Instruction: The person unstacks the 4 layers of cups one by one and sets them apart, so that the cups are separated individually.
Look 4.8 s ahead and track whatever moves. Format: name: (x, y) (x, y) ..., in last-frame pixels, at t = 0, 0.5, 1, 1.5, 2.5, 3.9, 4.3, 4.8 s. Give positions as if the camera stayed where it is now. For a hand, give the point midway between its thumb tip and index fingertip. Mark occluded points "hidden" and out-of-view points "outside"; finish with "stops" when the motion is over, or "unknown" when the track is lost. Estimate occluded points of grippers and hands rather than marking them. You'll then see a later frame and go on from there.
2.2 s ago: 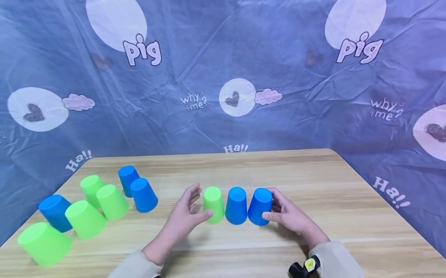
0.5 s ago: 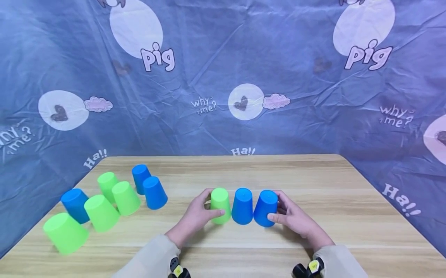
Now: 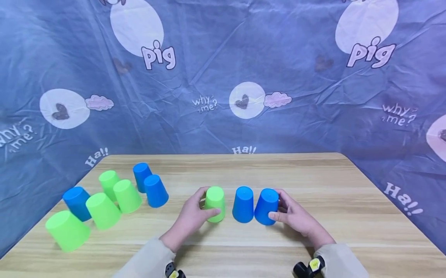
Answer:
green plastic cup: (215, 204) (191, 204) (150, 213) (106, 229) (90, 239) stops
left hand: (221, 200) (195, 199) (150, 206) (102, 221) (86, 235) (90, 215) (152, 207) (204, 194)

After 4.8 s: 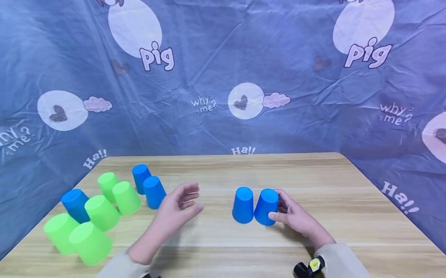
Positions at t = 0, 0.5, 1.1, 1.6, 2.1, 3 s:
blue plastic cup: (243, 205) (243, 205) (244, 206) (244, 206) (230, 199) (164, 184)
left hand: (204, 196) (238, 194) (253, 200) (252, 199) (238, 191) (168, 175)

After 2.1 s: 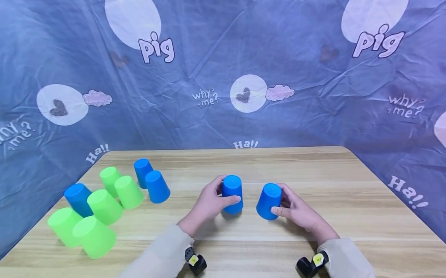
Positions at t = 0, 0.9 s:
blue plastic cup: (232, 195) (166, 180)
left hand: (240, 187) (169, 171)

